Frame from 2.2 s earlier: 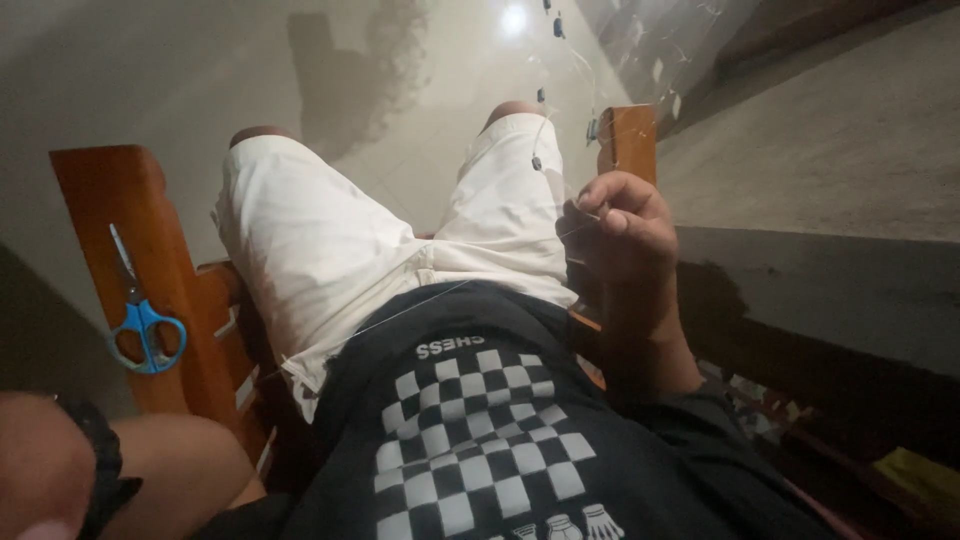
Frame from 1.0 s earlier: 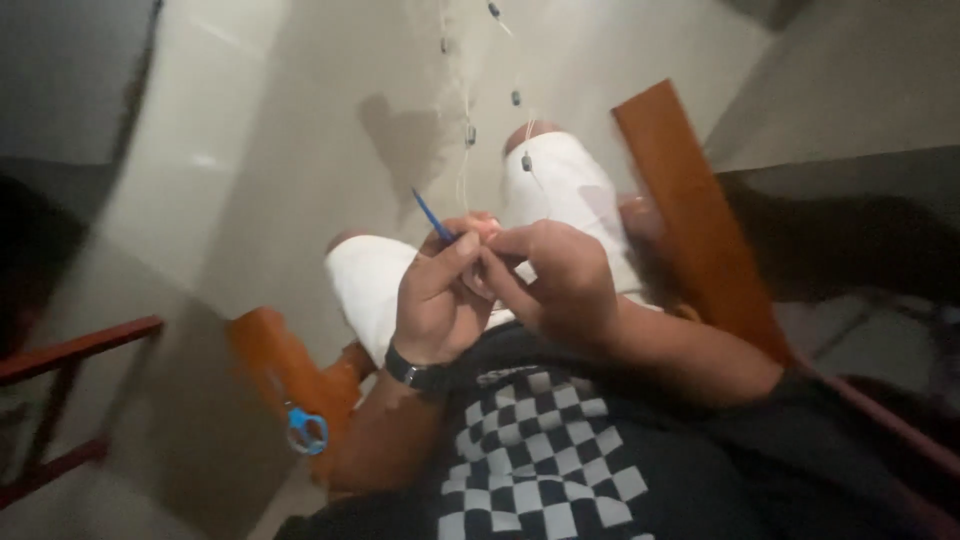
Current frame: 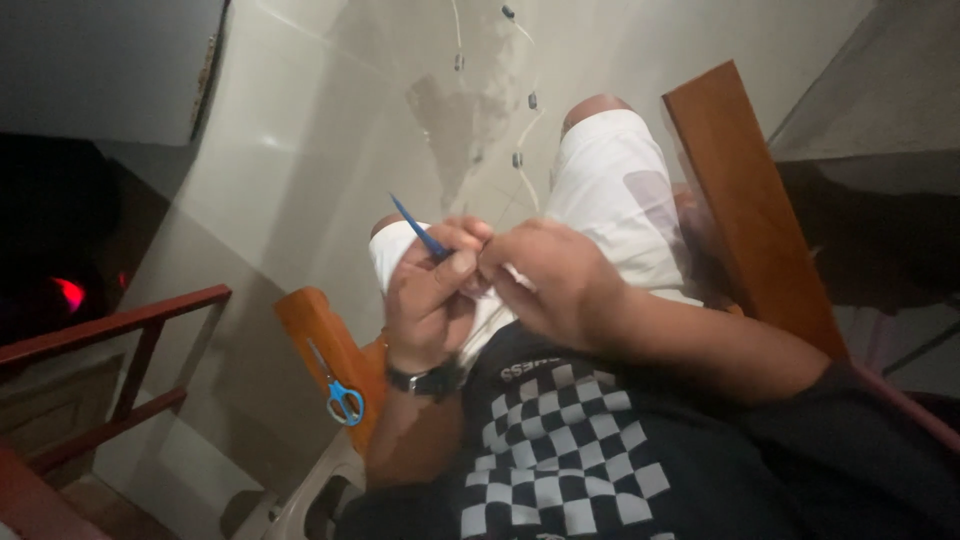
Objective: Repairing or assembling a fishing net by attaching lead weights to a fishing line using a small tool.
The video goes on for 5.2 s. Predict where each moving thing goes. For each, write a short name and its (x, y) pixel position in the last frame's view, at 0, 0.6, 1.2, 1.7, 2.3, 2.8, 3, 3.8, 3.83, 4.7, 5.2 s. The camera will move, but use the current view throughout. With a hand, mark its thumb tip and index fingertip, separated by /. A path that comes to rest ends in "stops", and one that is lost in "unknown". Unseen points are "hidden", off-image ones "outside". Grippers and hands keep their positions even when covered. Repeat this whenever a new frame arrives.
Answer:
blue-handled scissors: (334, 387) (334, 387) (334, 387) (327, 374) (319, 394) (403, 328) (449, 305) (444, 319) (437, 322) (264, 433) (264, 433)
blue plastic netting needle: (435, 247) (426, 527) hidden hidden hidden hidden hidden hidden hidden hidden hidden
fishing net line with lead weights: (518, 159) (534, 86) (495, 148) (491, 176) (496, 176) (503, 153) (500, 154) (513, 146) (515, 148) (492, 162) (385, 205)
left hand: (454, 260)/(463, 250) outside/(399, 538) outside (359, 398)/(342, 390) (335, 403)/(317, 393) (416, 320)/(404, 290) (458, 284)/(452, 255) (467, 280)/(458, 253) (462, 289)/(450, 261) (356, 365)/(349, 359) (341, 217)/(357, 212)
right hand: (485, 266)/(476, 261) (544, 146)/(547, 135) (538, 200)/(530, 194) (533, 224)/(516, 215) (529, 233)/(515, 228) (532, 220)/(519, 206) (526, 223)/(513, 208) (535, 216)/(521, 197) (534, 214)/(522, 195) (569, 216)/(567, 230) (510, 203)/(482, 206)

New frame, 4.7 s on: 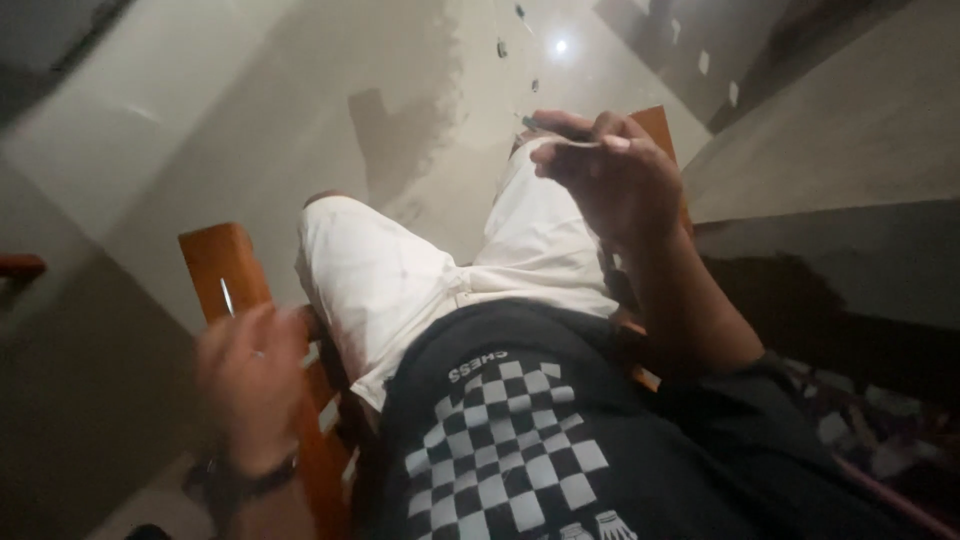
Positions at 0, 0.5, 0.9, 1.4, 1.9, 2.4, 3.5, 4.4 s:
fishing net line with lead weights: (531, 102) (411, 124) (328, 152) (285, 189) (234, 217) (217, 215) (151, 152) (156, 152)
left hand: (291, 323)/(279, 320) (373, 114)/(395, 111) (319, 174)/(310, 155) (255, 199)/(232, 177) (183, 213)/(186, 196) (129, 221)/(109, 205) (83, 313)/(58, 288) (88, 307)/(62, 280)
right hand: (586, 165)/(582, 177) (523, 156)/(490, 161) (421, 142)/(401, 130) (438, 134)/(422, 132) (377, 109)/(375, 130) (383, 121)/(379, 147) outside (272, 34)/(228, 45)

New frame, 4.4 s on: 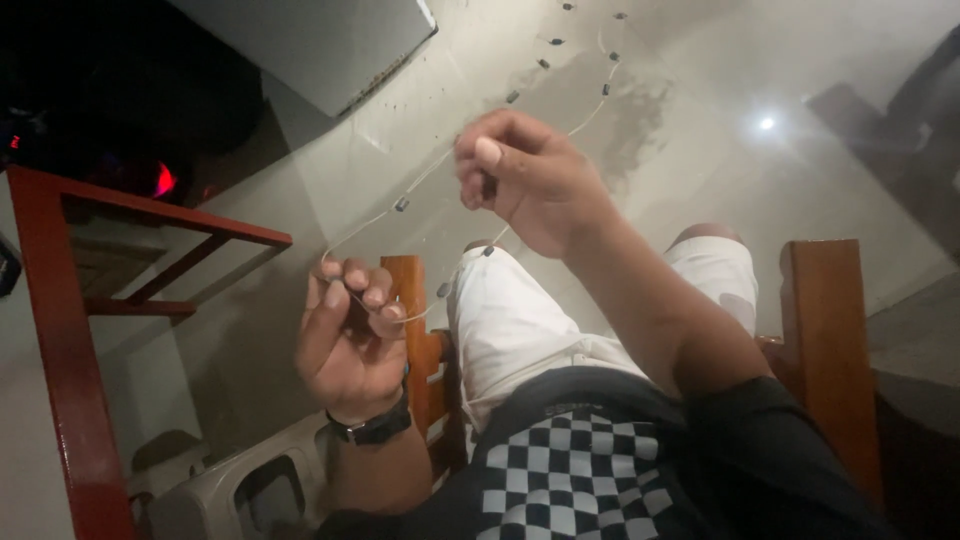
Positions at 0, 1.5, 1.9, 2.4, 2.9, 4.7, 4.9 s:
blue plastic netting needle: hidden hidden hidden (788, 296) (739, 6) hidden hidden
fishing net line with lead weights: (402, 207) (533, 138) (618, 87) (771, 41) (757, 75) (697, 122) (697, 117)
left hand: (335, 294)/(330, 274) (510, 190)/(501, 181) (596, 129)/(582, 123) (604, 238)/(655, 269) (733, 18)/outside unknown
right hand: (494, 142)/(464, 144) (817, 215)/(805, 201) (788, 180)/(793, 174) (834, 117)/(834, 114) (783, 151)/(809, 111) (743, 150)/(699, 151) (717, 150)/(709, 145)

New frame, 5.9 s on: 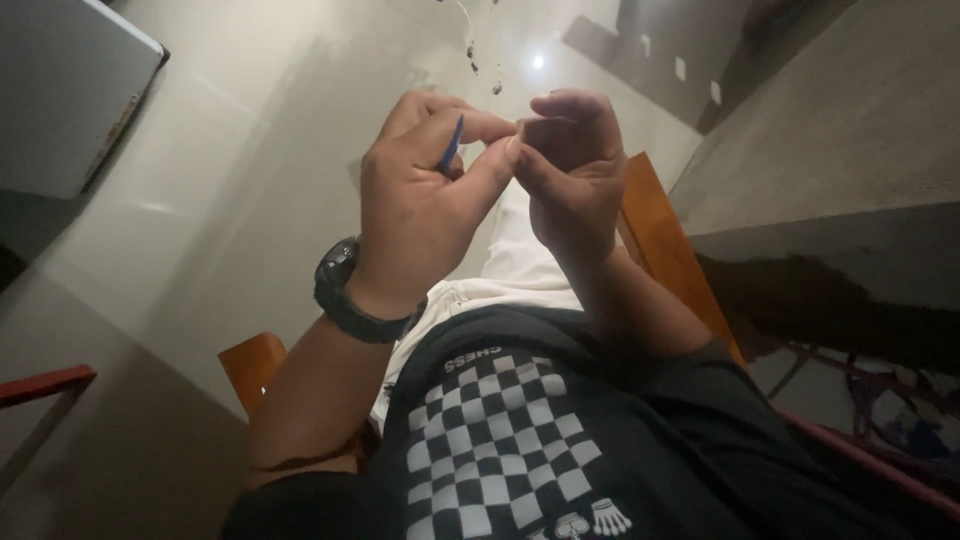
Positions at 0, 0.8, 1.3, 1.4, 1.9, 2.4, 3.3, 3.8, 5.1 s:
blue plastic netting needle: (451, 147) (471, 157) (500, 163) (495, 164) (448, 158) (186, 169) (387, 205) (325, 208) (414, 178)
fishing net line with lead weights: (492, 87) (487, 84) (480, 80) (483, 80) (476, 85) (470, 98) (452, 93) stops
left hand: (516, 144)/(511, 131) (481, 154)/(481, 147) (477, 140)/(477, 158) (477, 152)/(485, 153) (471, 169)/(465, 134) (175, 81)/(204, 82) (464, 163)/(475, 153) (417, 179)/(424, 173) (452, 146)/(452, 146)
right hand: (512, 152)/(536, 118) (526, 130)/(499, 126) (513, 137)/(504, 138) (515, 136)/(504, 139) (525, 139)/(511, 144) (526, 141)/(511, 152) (514, 149)/(502, 158) (504, 152)/(494, 156) (508, 165)/(491, 139)

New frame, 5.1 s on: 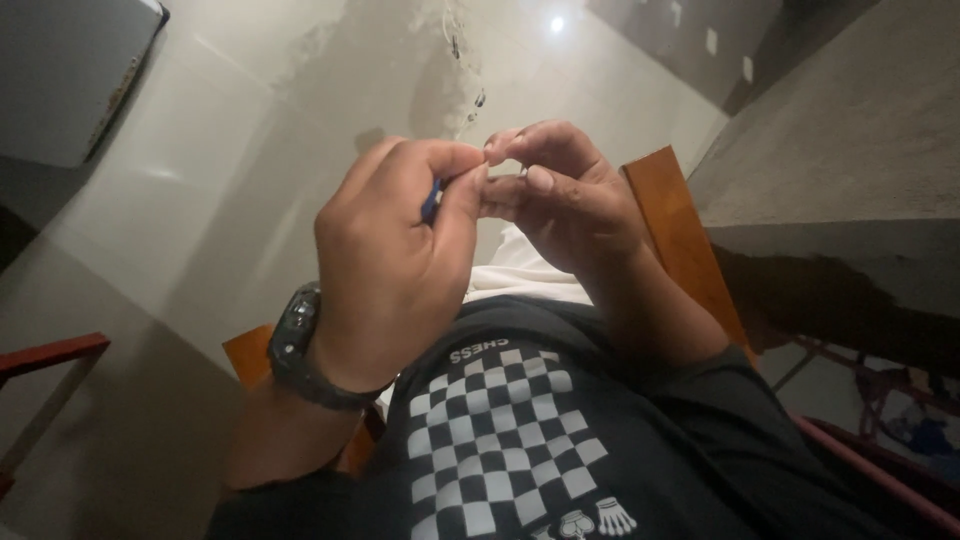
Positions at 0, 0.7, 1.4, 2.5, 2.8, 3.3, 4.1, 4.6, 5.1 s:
blue plastic netting needle: (432, 201) (439, 210) (429, 212) (485, 272) (489, 281) (511, 284) (512, 278) (385, 158) (561, 174)
fishing net line with lead weights: (477, 105) (480, 113) (454, 108) (441, 130) (433, 136) (463, 138) (474, 131) (524, 116) (536, 107)
left hand: (474, 167)/(474, 167) (486, 188)/(481, 182) (488, 195)/(489, 206) (498, 223)/(486, 216) (501, 232)/(495, 223) (519, 235)/(507, 221) (522, 232)/(515, 216) (409, 171)/(413, 157) (526, 188)/(558, 161)
right hand: (534, 181)/(517, 155) (516, 193)/(512, 148) (497, 215)/(498, 154) (498, 210)/(498, 204) (516, 189)/(512, 188) (522, 210)/(501, 199) (523, 194)/(512, 185) (602, 165)/(601, 156) (592, 196)/(587, 195)

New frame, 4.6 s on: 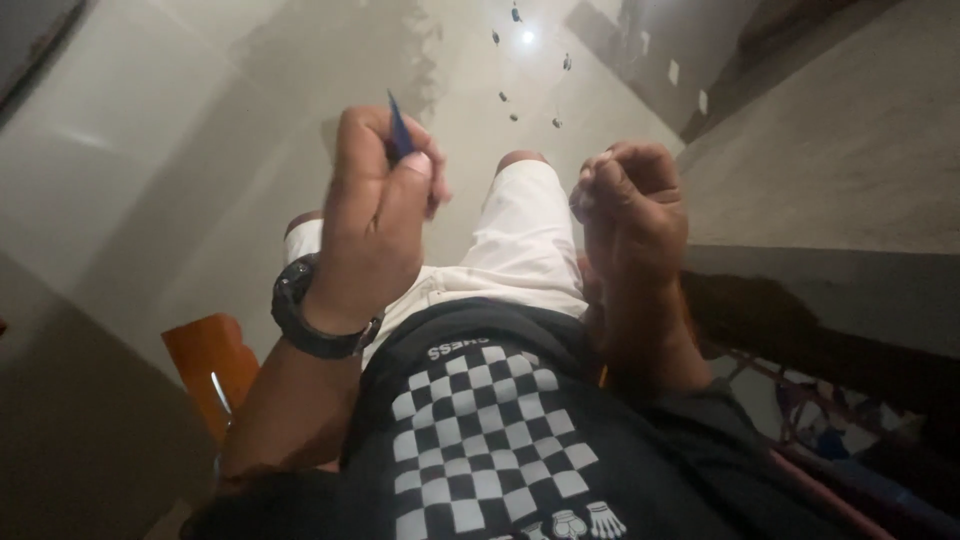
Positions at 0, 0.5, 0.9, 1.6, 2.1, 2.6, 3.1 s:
blue plastic netting needle: (402, 138) (574, 174) (572, 181) (525, 297) (500, 270) (275, 185) hidden
fishing net line with lead weights: (537, 114) (558, 104) (528, 89) (533, 117) (516, 121) (528, 113) (509, 116)
left hand: (426, 154)/(430, 141) (537, 184)/(572, 160) (593, 184)/(604, 169) (541, 240)/(519, 202) (506, 205)/(521, 179) (315, 215)/(302, 173) (478, 334)/(480, 343)
right hand: (608, 170)/(610, 161) (604, 197)/(599, 196) (575, 210)/(568, 201) (582, 203)/(579, 195) (583, 211)/(577, 211) (577, 186)/(570, 184) (551, 179)/(546, 176)

